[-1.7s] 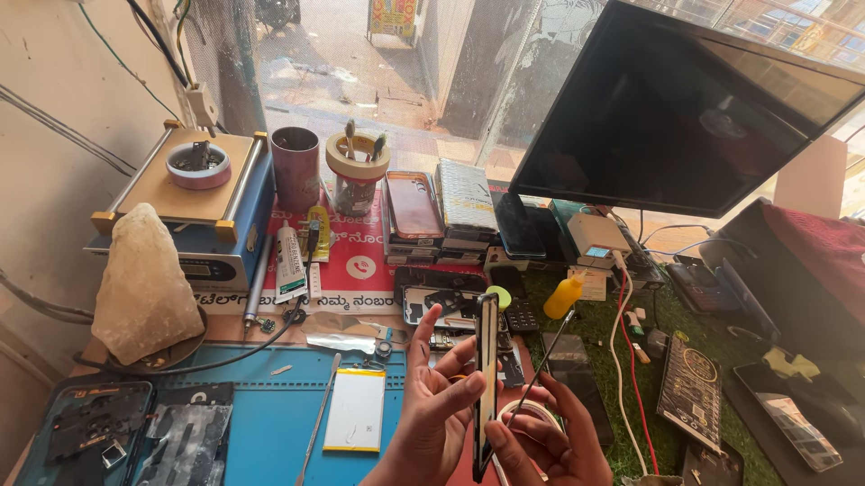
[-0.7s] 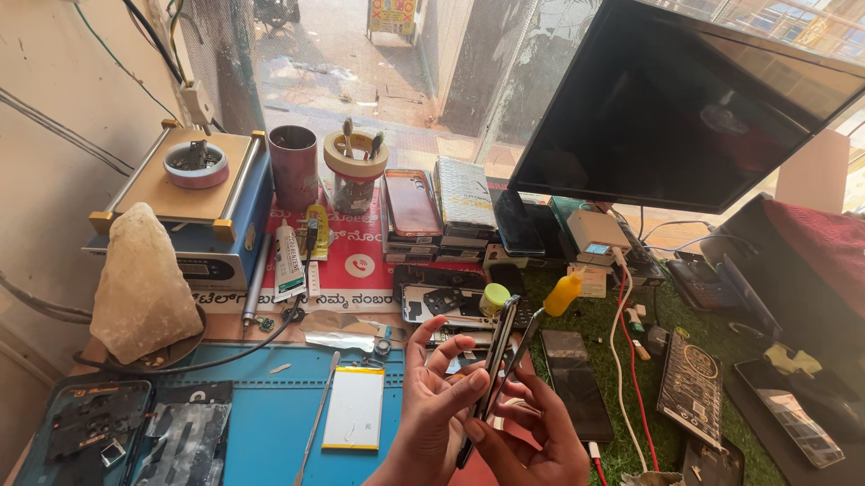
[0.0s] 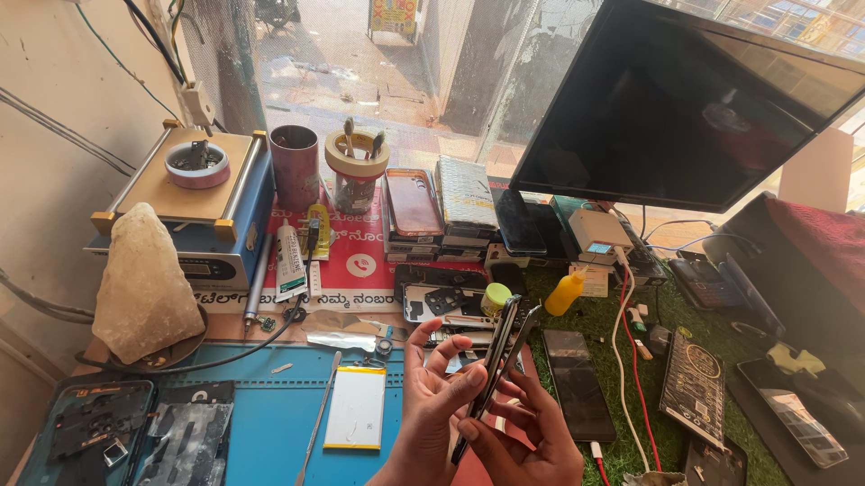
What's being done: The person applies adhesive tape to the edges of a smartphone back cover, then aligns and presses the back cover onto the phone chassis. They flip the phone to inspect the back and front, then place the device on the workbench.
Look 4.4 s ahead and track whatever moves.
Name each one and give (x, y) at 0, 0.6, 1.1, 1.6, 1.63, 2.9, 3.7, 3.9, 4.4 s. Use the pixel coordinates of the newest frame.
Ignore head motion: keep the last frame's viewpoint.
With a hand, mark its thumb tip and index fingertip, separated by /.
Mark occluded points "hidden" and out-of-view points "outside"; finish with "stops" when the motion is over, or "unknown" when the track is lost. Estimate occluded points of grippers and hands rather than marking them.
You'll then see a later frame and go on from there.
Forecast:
black phone panel with gold logo: (500, 375) (493, 378) (492, 379) (487, 380) (487, 380) (476, 376) (477, 379) (472, 373) (452, 360)
smartphone chassis: (484, 379) (485, 379) (485, 380) (482, 380) (481, 380) (468, 376) (470, 379) (465, 373) hidden
left hand: (476, 368)/(437, 321) (478, 371)/(439, 322) (478, 372)/(442, 325) (473, 367)/(443, 327) (473, 367)/(443, 327) (458, 355)/(437, 333) (463, 356)/(437, 336) (449, 349)/(435, 333) (419, 328)/(445, 328)
right hand: (469, 420)/(515, 366) (464, 423)/(503, 369) (464, 419)/(498, 368) (480, 429)/(497, 380) (479, 431)/(496, 381) (466, 445)/(490, 393) (460, 450)/(495, 390) (479, 447)/(513, 402) (502, 474)/(510, 455)

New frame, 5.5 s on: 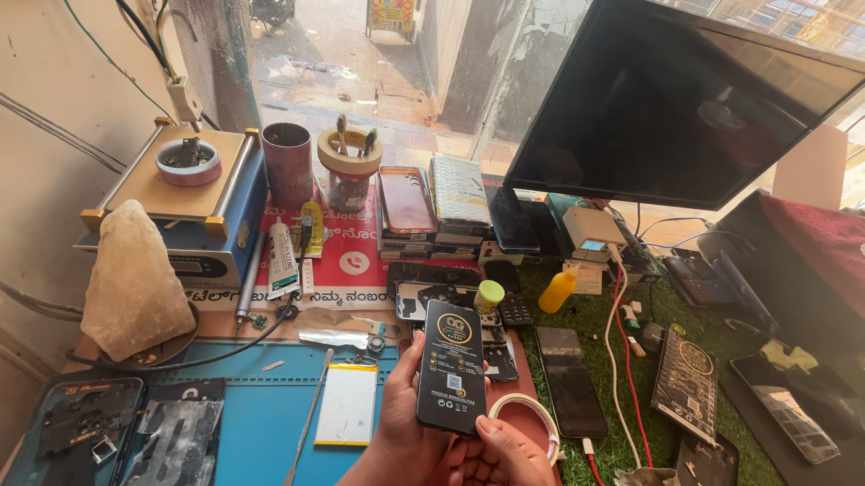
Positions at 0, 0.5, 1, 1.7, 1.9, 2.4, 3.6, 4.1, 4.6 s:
left hand: (416, 333)/(465, 340) (413, 336)/(467, 348) (415, 336)/(465, 344) (410, 338)/(433, 341) (410, 337)/(435, 341) (408, 336)/(436, 341) (408, 334)/(448, 338) (408, 342)/(445, 345) (408, 337)/(465, 349)
right hand: (489, 420)/(462, 435) (491, 412)/(467, 435) (486, 420)/(473, 429) (468, 425)/(460, 434) (468, 424)/(460, 429) (467, 424)/(457, 427) (506, 452)/(503, 446) (457, 451)/(456, 427) (462, 443)/(450, 424)

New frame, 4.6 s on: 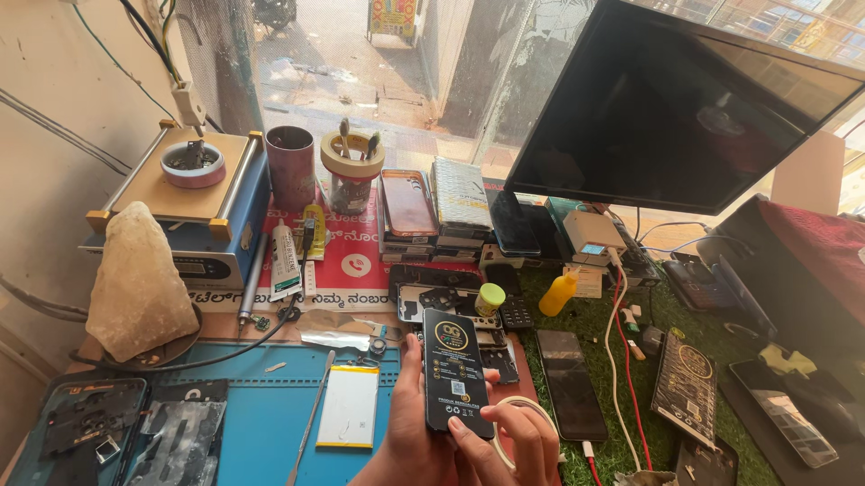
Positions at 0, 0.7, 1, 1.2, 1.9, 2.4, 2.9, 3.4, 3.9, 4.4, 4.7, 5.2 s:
black phone panel with gold logo: (456, 373) (473, 367) (473, 369) (472, 368) (466, 365) (448, 359) (441, 352) (430, 349) (422, 347) (431, 348) (447, 346) (487, 362)
small crumpled cloth: (646, 478) (646, 478) (646, 478) (646, 478) (646, 478) outside (545, 453) (551, 457) (555, 460) (558, 462) (585, 485) hidden
left hand: (410, 339)/(467, 351) (484, 399)/(468, 331) (485, 407)/(469, 322) (490, 415)/(472, 325) (490, 399)/(463, 332) (458, 365)/(441, 336) (450, 360)/(432, 336) (446, 360)/(420, 336) (436, 356)/(411, 336) (442, 356)/(416, 329) (457, 361)/(431, 319) (483, 400)/(473, 322)
right hand: (463, 445)/(452, 427) (495, 445)/(509, 443) (491, 455)/(492, 457) (491, 454)/(492, 454) (592, 480)/(597, 480) outside/(637, 484) (481, 429)/(491, 419) (458, 416)/(461, 398) (452, 426)/(447, 402) (542, 455)/(541, 432) (571, 471)/(566, 461) (520, 464)/(519, 439)

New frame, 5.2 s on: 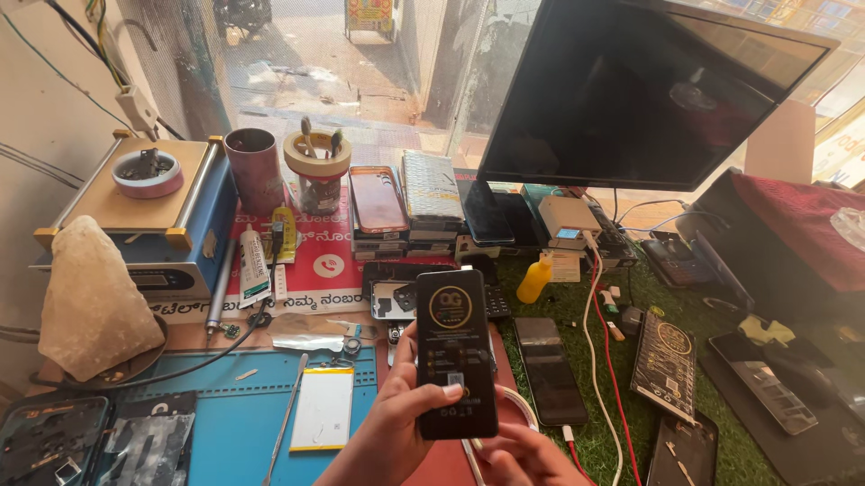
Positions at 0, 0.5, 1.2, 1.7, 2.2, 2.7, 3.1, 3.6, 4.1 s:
black phone panel with gold logo: (454, 354) (456, 372) (494, 365) (506, 365) (510, 378) (490, 379) (491, 379) (483, 384) (488, 387)
left hand: (450, 392)/(441, 315) (460, 410)/(455, 326) (416, 350)/(447, 367) (482, 411)/(484, 399) (484, 417)/(488, 399) (468, 390)/(476, 389) (466, 388)/(478, 385) (457, 379)/(473, 382) (458, 378)/(479, 375)
right hand: (505, 453)/(504, 427) (488, 453)/(477, 437) (508, 450)/(503, 431) (519, 435)/(506, 410) (525, 434)/(512, 409) (513, 435)/(509, 412) (509, 432)/(512, 416) (504, 436)/(508, 423) (516, 424)/(516, 413)

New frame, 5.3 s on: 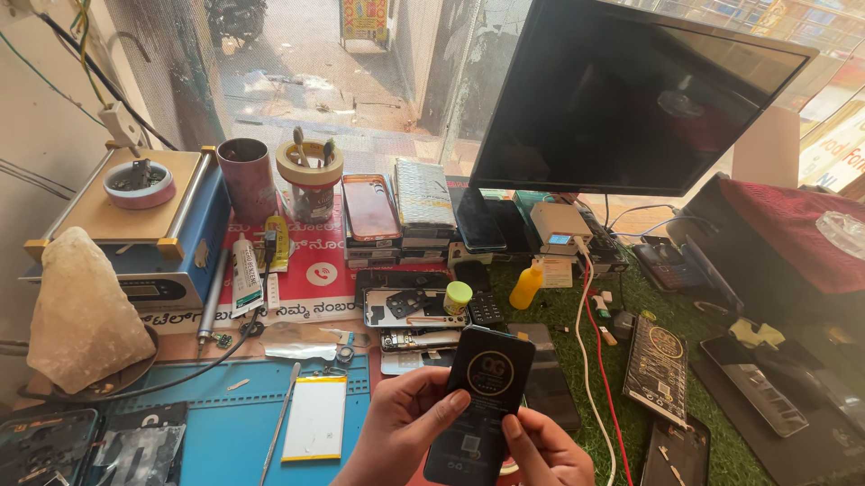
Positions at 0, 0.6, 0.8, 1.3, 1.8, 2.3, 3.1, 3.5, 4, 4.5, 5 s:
black phone panel with gold logo: (480, 406) (485, 416) (483, 413) (484, 413) (480, 407) (476, 400) (478, 416) (479, 425) (475, 433) (476, 431) (453, 415)
left hand: (462, 399)/(470, 384) (467, 406)/(477, 388) (465, 405)/(475, 386) (463, 404)/(474, 387) (462, 401)/(469, 386) (455, 388)/(463, 375) (458, 392)/(466, 383) (458, 395)/(464, 387) (457, 393)/(462, 388) (470, 408)/(471, 386) (443, 384)/(448, 356)
right hand: (514, 420)/(509, 410) (541, 365)/(537, 351) (534, 369)/(534, 355) (529, 379)/(526, 370) (548, 388)/(562, 366) (507, 419)/(500, 411) (514, 419)/(506, 407) (523, 415)/(517, 398) (515, 421)/(509, 406) (522, 413)/(513, 404) (473, 445)/(485, 432)

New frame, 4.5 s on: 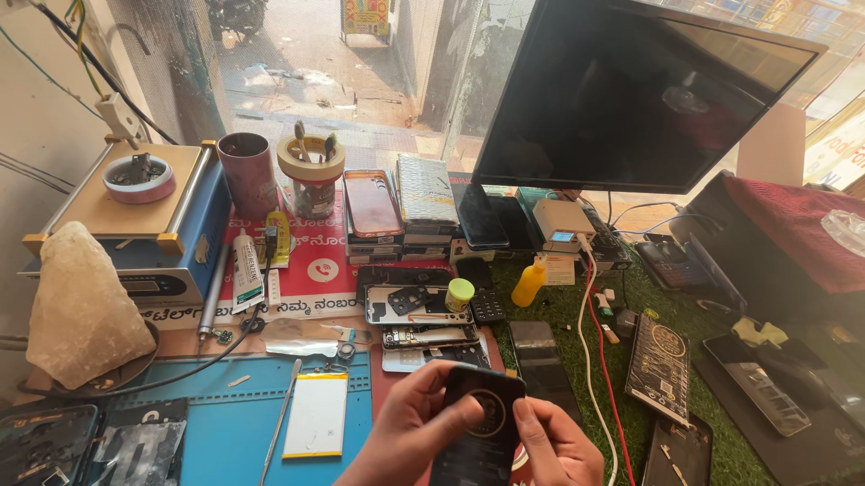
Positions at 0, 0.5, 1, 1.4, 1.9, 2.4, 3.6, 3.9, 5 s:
black phone panel with gold logo: (477, 429) (455, 413) (454, 413) (453, 413) (448, 406) (450, 411) (452, 412) (440, 405) hidden
left hand: (472, 407)/(473, 385) (446, 383)/(450, 355) (442, 380)/(448, 355) (437, 377)/(445, 353) (429, 370)/(437, 351) (437, 378)/(444, 352) (439, 381)/(444, 355) (416, 366)/(424, 345) (450, 387)/(456, 343)
right hand: (523, 412)/(514, 403) (475, 443)/(486, 430) (475, 440)/(486, 433) (460, 444)/(488, 418) (471, 452)/(499, 434) (474, 428)/(490, 401) (476, 429)/(488, 408) (468, 454)/(482, 424) (455, 453)/(466, 424)

